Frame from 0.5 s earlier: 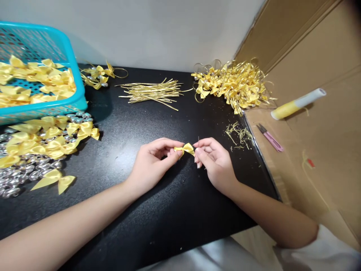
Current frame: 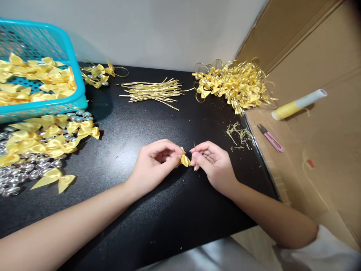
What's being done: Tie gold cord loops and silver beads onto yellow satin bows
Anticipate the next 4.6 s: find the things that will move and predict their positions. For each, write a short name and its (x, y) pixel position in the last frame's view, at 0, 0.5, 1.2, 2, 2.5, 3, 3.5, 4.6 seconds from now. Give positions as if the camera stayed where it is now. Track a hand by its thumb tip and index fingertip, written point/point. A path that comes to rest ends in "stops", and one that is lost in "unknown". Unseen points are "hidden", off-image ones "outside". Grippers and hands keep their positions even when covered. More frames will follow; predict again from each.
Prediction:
thin gold cord piece: (193, 152) (190, 156) (188, 158) stops
left hand: (182, 156)/(184, 157) (184, 159)/(183, 146) (185, 164)/(184, 149) (186, 166)/(185, 151) stops
right hand: (191, 155)/(191, 155) (191, 156)/(190, 158) (189, 159)/(186, 164) stops

